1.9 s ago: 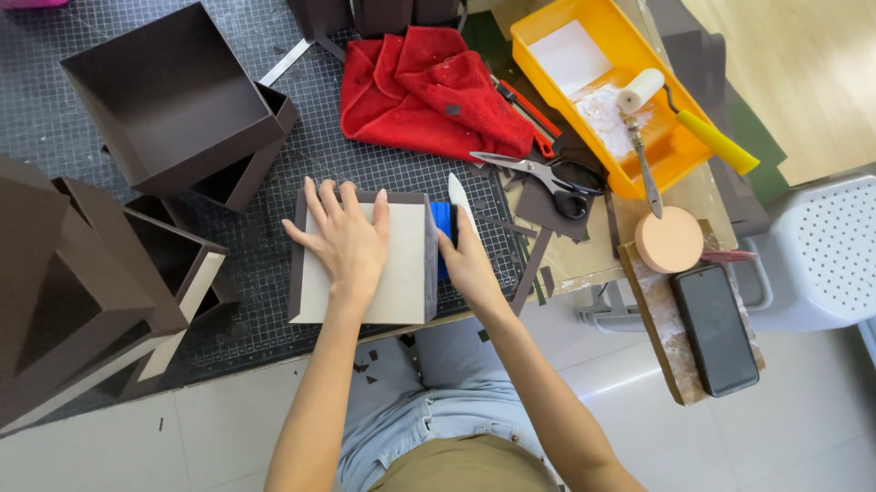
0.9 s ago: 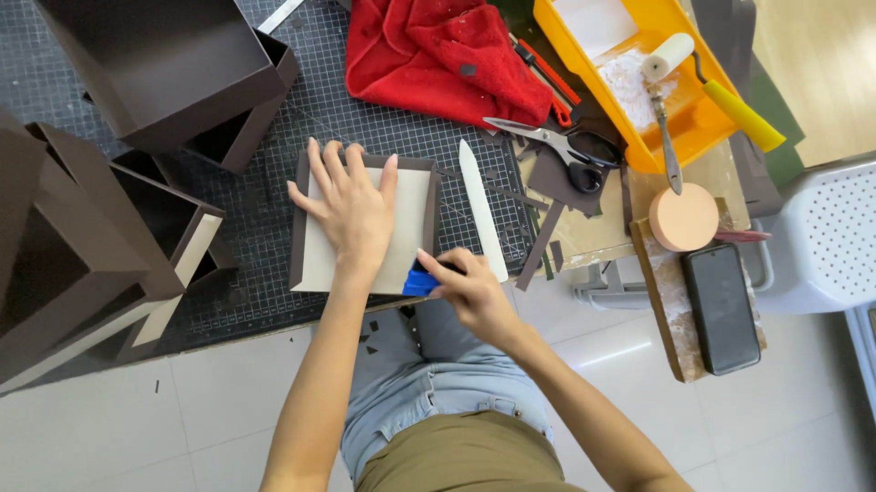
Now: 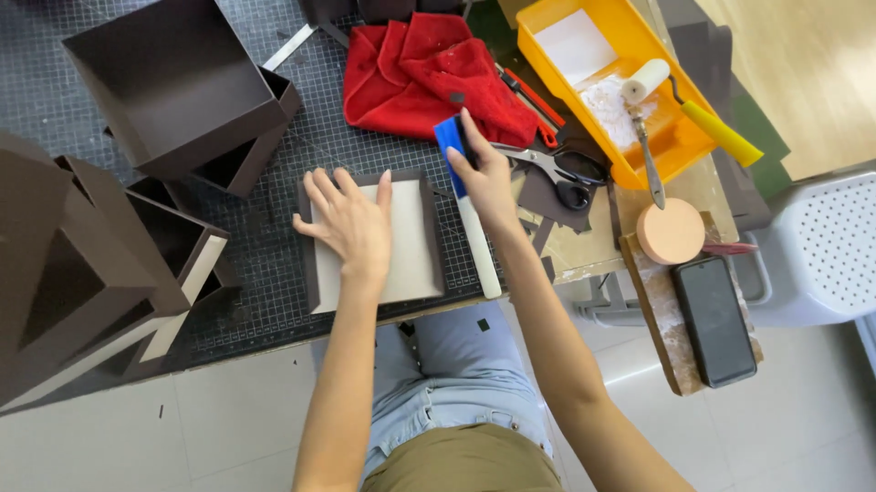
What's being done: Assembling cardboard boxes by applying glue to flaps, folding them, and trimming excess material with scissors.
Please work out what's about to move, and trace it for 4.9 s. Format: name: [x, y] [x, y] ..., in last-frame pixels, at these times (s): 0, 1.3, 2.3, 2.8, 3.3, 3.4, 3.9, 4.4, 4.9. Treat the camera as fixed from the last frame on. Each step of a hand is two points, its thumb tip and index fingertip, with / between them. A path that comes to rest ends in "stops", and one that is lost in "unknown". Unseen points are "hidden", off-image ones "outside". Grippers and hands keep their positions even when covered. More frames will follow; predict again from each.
blue squeegee with black edge: [453, 150] [426, 173] [414, 251] [443, 268] [420, 214] [409, 176] [464, 243] stops
left hand: [384, 175]/[345, 176] [378, 197]/[351, 137] [376, 180]/[347, 139] [425, 181]/[408, 158] [395, 183]/[388, 140] [390, 189]/[374, 137] [419, 181]/[398, 150] [422, 181]/[402, 153] [422, 179]/[410, 159]
right hand: [448, 152]/[464, 109] [432, 184]/[428, 148] [422, 267]/[418, 232] [443, 277]/[441, 241] [438, 221]/[418, 207] [430, 181]/[409, 168] [450, 249]/[467, 228] [452, 252]/[476, 232] [449, 247]/[471, 224]

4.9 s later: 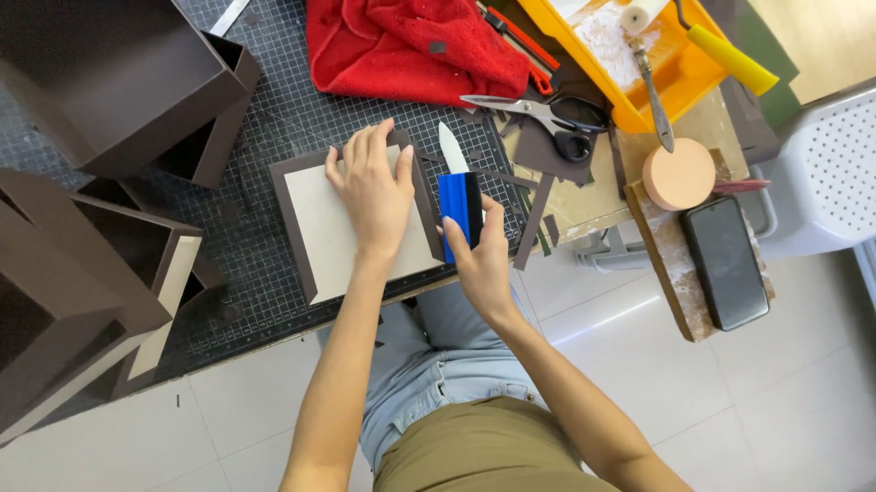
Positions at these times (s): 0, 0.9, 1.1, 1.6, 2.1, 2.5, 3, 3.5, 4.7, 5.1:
blue squeegee with black edge: [460, 215] [416, 75] [447, 78] [399, 128] [387, 126] [399, 93] [389, 133] [430, 250] [486, 102] [499, 125]
left hand: [409, 146]/[392, 124] [406, 153]/[401, 132] [402, 151]/[386, 117] [361, 157]/[333, 105] [355, 160]/[315, 111] [353, 156]/[316, 111] [353, 153]/[312, 111] [349, 146]/[307, 113] [331, 160]/[321, 132] [252, 241]/[228, 198]
right hand: [447, 220]/[468, 192] [403, 81]/[429, 59] [447, 77]/[451, 61] [435, 119]/[409, 115] [398, 125]/[392, 110] [398, 96]/[391, 62] [426, 131]/[395, 127] [430, 264]/[411, 223] [488, 116]/[489, 80] [437, 228]/[444, 182]

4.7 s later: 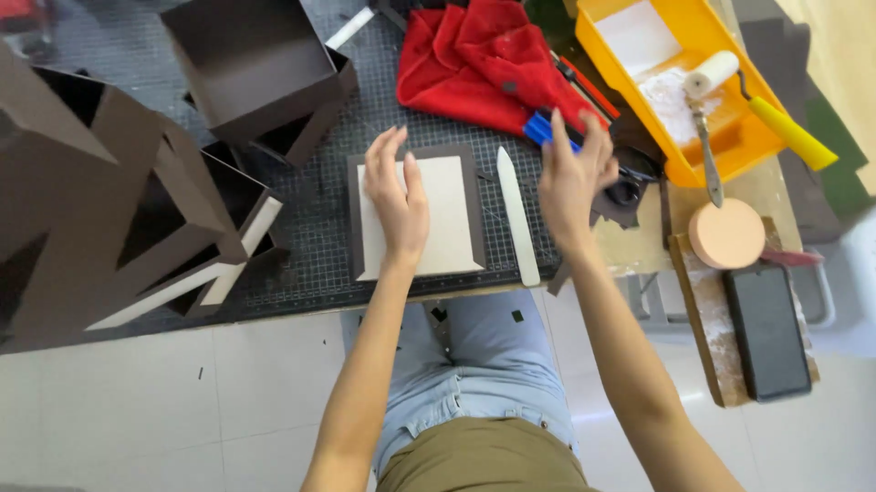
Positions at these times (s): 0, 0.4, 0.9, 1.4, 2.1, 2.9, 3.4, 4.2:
dark brown cardboard box with pale base: [415, 215] [415, 196] [441, 217] [432, 219] [429, 208] [430, 200] stops
blue squeegee with black edge: [547, 134] [556, 155] stops
glue brush with wooden handle: [708, 156] [708, 156] [708, 156] [731, 104] [699, 102] [523, 279] [528, 284] [479, 316]
left hand: [407, 155]/[405, 130] [336, 199]/[322, 165] [378, 302]/[358, 276] [398, 310]/[410, 294] [444, 290]/[423, 248] stops
right hand: [547, 145]/[554, 114] [485, 229]/[500, 187] [631, 215]/[617, 194] [723, 88]/[715, 95] [702, 87]/[692, 124] [488, 257]/[491, 268] [492, 260]/[493, 268] [445, 298]/[455, 311]

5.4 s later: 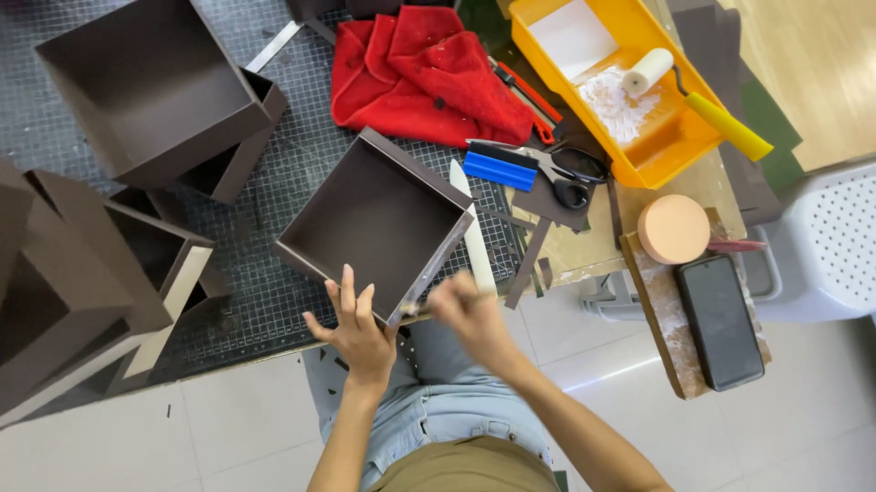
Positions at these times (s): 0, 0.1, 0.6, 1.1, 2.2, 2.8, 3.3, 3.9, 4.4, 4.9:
glue brush with wooden handle: [452, 306] [513, 243] [545, 242] [553, 236] [539, 223] [468, 294] [457, 330] [564, 225] [646, 162] [646, 162]
black-handled scissors: [543, 160] [543, 160] [543, 160] [543, 160] [543, 160] [543, 160] [543, 160] [543, 160] [546, 163] [566, 193]
left hand: [407, 319]/[370, 288] [406, 318]/[371, 288] [401, 314]/[371, 291] [398, 315]/[370, 291] [401, 318]/[367, 288] [403, 313]/[365, 284] [397, 316]/[366, 281] [398, 313]/[370, 281] [401, 322]/[371, 283] [388, 319]/[366, 284]
right hand: [431, 297]/[439, 307] [471, 239]/[470, 253] [511, 214]/[504, 222] [515, 215]/[509, 224] [497, 206]/[491, 220] [430, 301]/[433, 311] [414, 323]/[424, 334] [565, 200]/[524, 207] [577, 200]/[558, 170] [587, 247]/[593, 197]

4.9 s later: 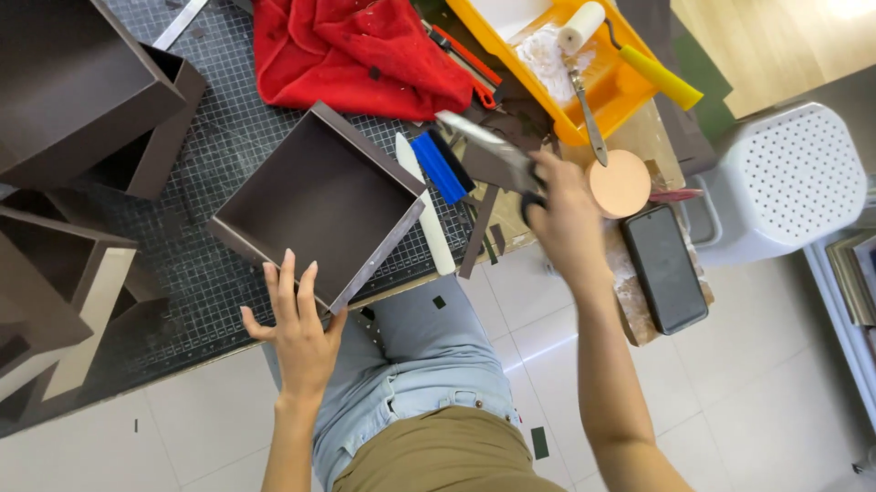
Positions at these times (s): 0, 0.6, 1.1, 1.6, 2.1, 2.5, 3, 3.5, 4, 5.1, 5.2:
black-handled scissors: [509, 154] [460, 258] [448, 244] [445, 241] [449, 236] [445, 236] [438, 230] [439, 233] [443, 239] [506, 154] [522, 151]
left hand: [342, 301]/[312, 267] [357, 281]/[344, 236] [357, 269]/[331, 251] [357, 266]/[330, 264] [358, 266]/[325, 262] [361, 266]/[326, 264] [359, 268]/[329, 271] [361, 270]/[327, 272] [359, 271]/[327, 271] [360, 269]/[317, 263] [373, 269]/[321, 250]
right hand: [533, 207]/[534, 155] [507, 294]/[479, 267] [524, 264]/[464, 246] [518, 251]/[459, 238] [525, 248]/[463, 235] [517, 243]/[460, 234] [514, 232]/[450, 227] [520, 237]/[453, 229] [526, 239]/[463, 235] [554, 200]/[516, 155] [555, 204]/[538, 156]

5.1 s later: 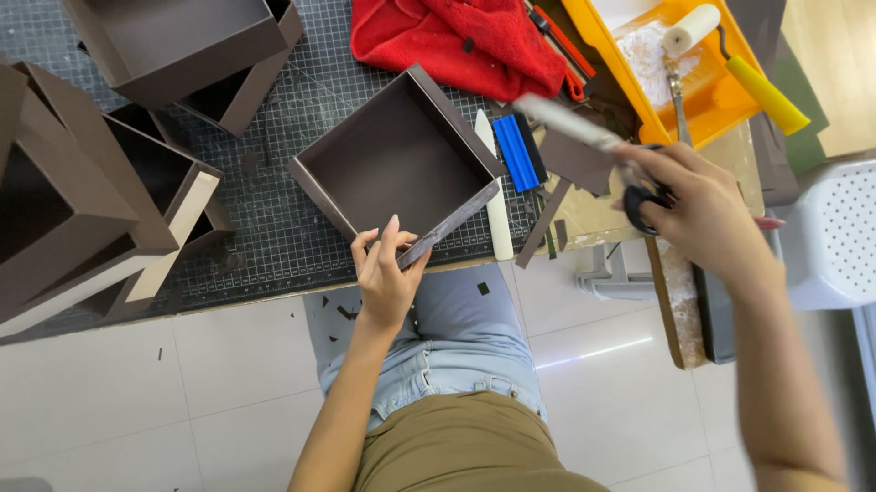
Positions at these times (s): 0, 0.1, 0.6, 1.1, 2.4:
glue brush with wooden handle: [679, 109] [679, 109] [679, 109] [679, 109] [514, 224]
black-handled scissors: [612, 145] [625, 146] [587, 159] [593, 159] [580, 158]
left hand: [430, 238]/[396, 223] [442, 241]/[401, 211] [416, 243]/[421, 234] [420, 239]/[417, 239] [427, 300]/[373, 236]
right hand: [644, 202]/[616, 149] [641, 206]/[634, 155] [587, 196]/[598, 167] [592, 197]/[597, 173] [505, 228]/[505, 234]

